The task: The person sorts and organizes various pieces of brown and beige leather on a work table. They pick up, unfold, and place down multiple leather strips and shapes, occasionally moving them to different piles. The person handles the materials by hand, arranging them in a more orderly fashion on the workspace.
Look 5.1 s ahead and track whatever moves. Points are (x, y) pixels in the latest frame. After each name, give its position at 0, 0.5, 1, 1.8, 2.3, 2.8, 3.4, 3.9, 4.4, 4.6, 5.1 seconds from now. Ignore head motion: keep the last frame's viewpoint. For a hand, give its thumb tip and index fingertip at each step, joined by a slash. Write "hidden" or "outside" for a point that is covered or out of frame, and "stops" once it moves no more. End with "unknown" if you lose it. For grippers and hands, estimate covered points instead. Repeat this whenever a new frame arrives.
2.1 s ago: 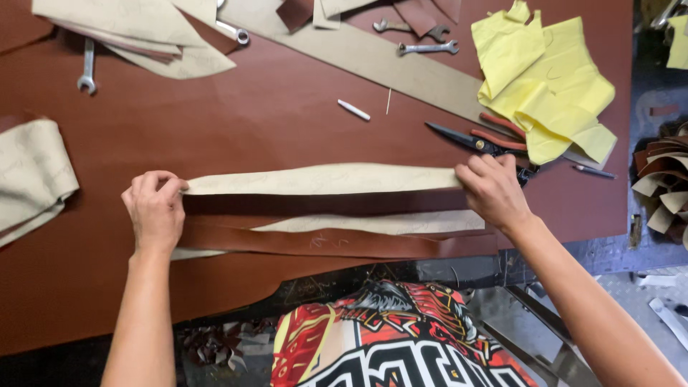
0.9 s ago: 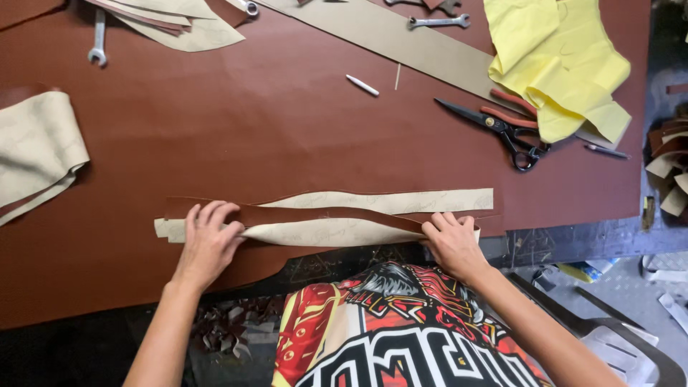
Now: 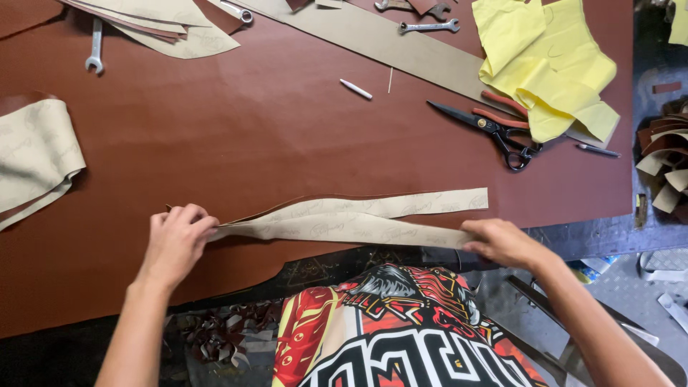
long beige leather strip: (323, 226) (321, 225) (324, 208) (301, 239) stops
long beige leather strip: hidden hidden hidden outside outside outside outside (379, 18) (390, 90) (401, 123) (399, 191)
brown blade-shaped leather piece: hidden hidden hidden outside outside (391, 33) (294, 130) stops
left hand: (211, 234)/(214, 228) (181, 243)/(181, 235) (180, 229)/(183, 223) (308, 108)/(310, 85) (424, 17)/outside (363, 61)/(390, 33) (351, 52)/(347, 13) (391, 92)/(389, 89) (379, 173)/(371, 157) (373, 148)/(369, 144) (359, 86)/(328, 38)
right hand: (463, 247)/(465, 235) (466, 228)/(467, 220) (471, 198)/(473, 190) (417, 187)/(413, 174) (392, 197)/(390, 178) (391, 196)/(392, 176) (397, 188)/(398, 172) (403, 169)/(396, 158) (415, 163)/(409, 156) (417, 203)/(414, 179) (449, 303)/(433, 279)

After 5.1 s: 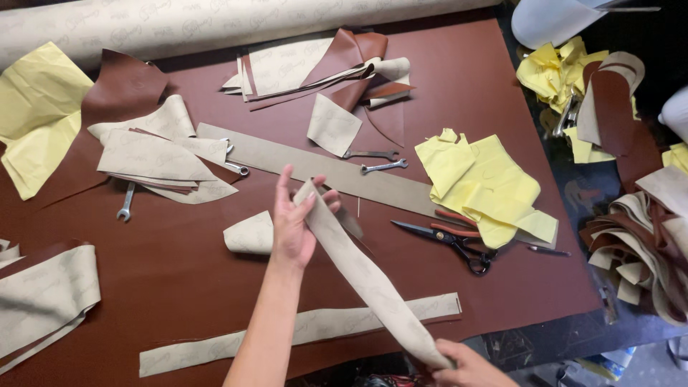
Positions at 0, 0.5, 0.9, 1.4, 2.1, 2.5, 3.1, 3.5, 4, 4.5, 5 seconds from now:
long beige leather strip: (360, 271) (344, 324) (327, 363) (318, 374) outside outside (271, 343) (281, 319) stops
brown blade-shaped leather piece: (256, 234) (256, 234) (256, 234) (256, 234) (256, 234) (256, 234) (256, 234) (256, 234) (277, 217) (253, 236) (235, 247)
left hand: (314, 197)/(293, 167) (351, 312)/(307, 261) (303, 328)/(252, 283) (265, 337)/(265, 308) (289, 358)/(310, 328) (12, 327)/(47, 309) (83, 362)/(106, 341) (115, 362)/(105, 360) (260, 263)/(275, 222) (205, 276)/(208, 266) (178, 300)/(182, 279)
right hand: (435, 379)/(419, 356) (364, 346)/(356, 307) (372, 378)/(362, 337) (346, 333)/(343, 327) (319, 348)/(325, 314) outside/(343, 363) (425, 345)/(420, 325) (444, 283)/(447, 272) (346, 234)/(340, 201) (340, 242)/(328, 234) (369, 244)/(368, 231)

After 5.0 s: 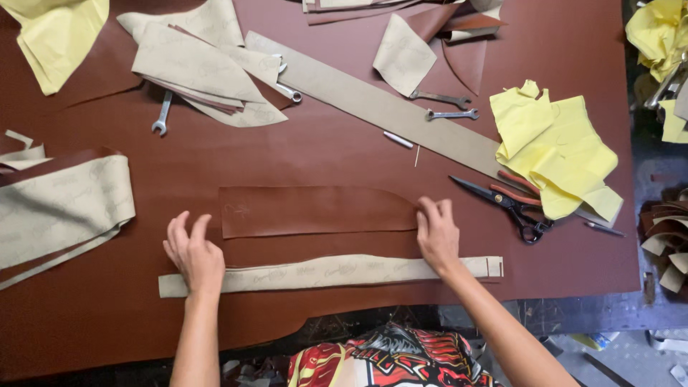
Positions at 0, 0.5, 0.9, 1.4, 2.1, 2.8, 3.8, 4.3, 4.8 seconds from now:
beige blade-shaped leather piece: (405, 53) (405, 53) (405, 53) (436, 100) (336, 250) (309, 206) (317, 219) stops
notched brown and beige leather piece: (473, 27) (473, 27) (473, 27) (473, 27) (473, 27) (473, 27) (473, 27) (491, 31) (448, 177)
left hand: (208, 240)/(213, 219) (309, 225)/(279, 192) (304, 231)/(288, 206) (323, 209)/(325, 190) (269, 280)/(271, 233) (222, 199)/(205, 189) (222, 231)/(200, 209) (299, 238)/(295, 219) (341, 151)/(394, 136)
right hand: (416, 218)/(418, 204) (415, 219)/(420, 216) (427, 139)/(439, 123) (361, 180)/(367, 168) (401, 210)/(402, 190) (404, 229)/(415, 216) (437, 202)/(444, 202) (476, 56)/(485, 53) (457, 185)/(420, 160)

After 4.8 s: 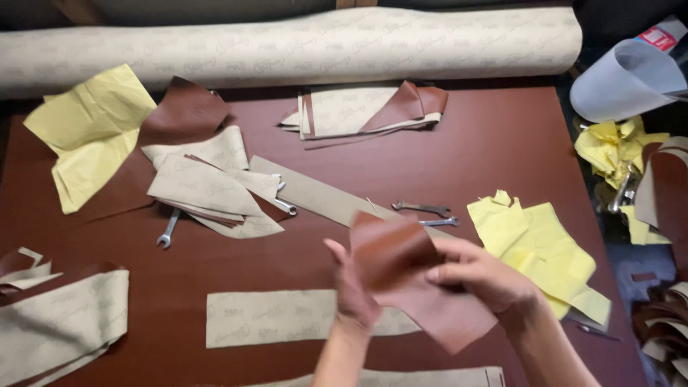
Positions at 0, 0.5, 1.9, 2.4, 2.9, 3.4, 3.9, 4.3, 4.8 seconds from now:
notched brown and beige leather piece: (414, 274) (325, 259) (445, 164) stops
stack of blade-shaped leather pieces: (245, 223) (245, 223) (245, 194) (327, 252) (335, 245) (298, 212) (332, 203) stops
stack of notched leather pieces: (199, 190) (199, 190) (226, 173) (314, 197) (316, 216) (283, 215) (291, 225) (276, 226) (283, 225)
left hand: (332, 242)/(378, 224) (249, 243)/(208, 227) (206, 175)/(202, 158) (272, 181)/(268, 142) (324, 244)/(308, 209) (220, 210)/(214, 206) (201, 239)/(175, 226) (303, 247)/(298, 229) (337, 251)/(343, 231)
right hand: (432, 273)/(401, 249) (425, 269)/(423, 268) (418, 228)/(429, 203) (355, 251)/(342, 208) (362, 244)/(356, 216) (364, 248)/(356, 214) (383, 225)/(388, 196) (364, 244)/(368, 224) (359, 254)/(354, 230)

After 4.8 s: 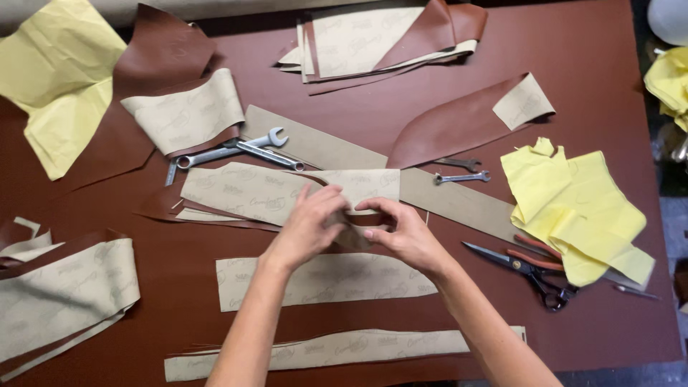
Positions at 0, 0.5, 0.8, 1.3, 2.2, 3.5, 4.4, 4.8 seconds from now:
notched brown and beige leather piece: (470, 121) (470, 121) (470, 121) (470, 121) (470, 121) (440, 117) (385, 372) (349, 316)
stack of notched leather pieces: (279, 201) (266, 215) (160, 222) (325, 329) (335, 325) (338, 301) stops
left hand: (341, 230)/(348, 208) (264, 219)/(259, 195) (101, 243)/(40, 225) (234, 352)/(238, 341) (254, 315)/(251, 308) (257, 295)/(253, 279) (308, 358)/(309, 355) (283, 318)/(274, 295)
right hand: (366, 234)/(360, 206) (312, 278)/(313, 206) (297, 278)/(288, 251) (427, 312)/(417, 300) (410, 312)/(411, 278) (423, 137)/(424, 129) (443, 351)/(450, 343) (419, 291)/(416, 267)

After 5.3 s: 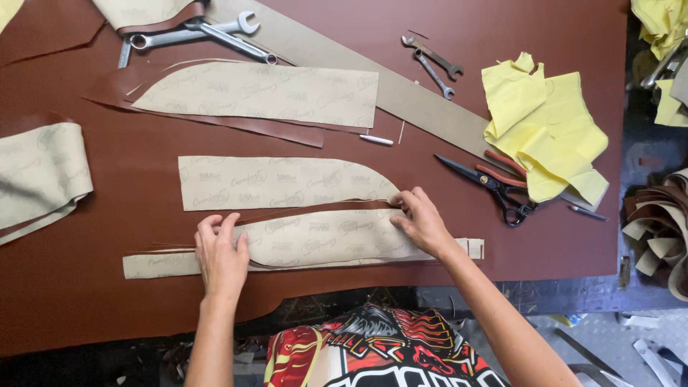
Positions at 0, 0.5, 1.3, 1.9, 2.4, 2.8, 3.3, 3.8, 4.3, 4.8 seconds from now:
beige blade-shaped leather piece: (285, 183) (285, 183) (285, 183) (285, 183) (285, 183) (285, 183) (285, 183) (285, 183) (303, 187) (288, 153)
notched brown and beige leather piece: (323, 236) (350, 239) (320, 243) (319, 244) (310, 234) (297, 236) (373, 246) (458, 77) (479, 87) (479, 87)
stack of notched leather pieces: (323, 241) (344, 242) (320, 249) (319, 250) (308, 239) (294, 240) (373, 242) (454, 83) (470, 93) (470, 93)
left hand: (245, 236)/(237, 215) (345, 229)/(349, 207) (355, 278)/(361, 272) (351, 276)/(360, 270) (371, 243)/(389, 217) (364, 231)/(376, 212) (323, 264)/(334, 237) (279, 116)/(277, 96) (320, 181)/(330, 159) (236, 113)/(202, 88)
right hand: (392, 220)/(393, 202) (397, 216)/(400, 211) (381, 238)/(383, 216) (381, 240)/(379, 218) (391, 265)/(396, 232) (400, 230)/(401, 202) (404, 218)/(398, 215) (506, 72)/(507, 60) (361, 235)/(359, 223) (346, 209)/(338, 195)

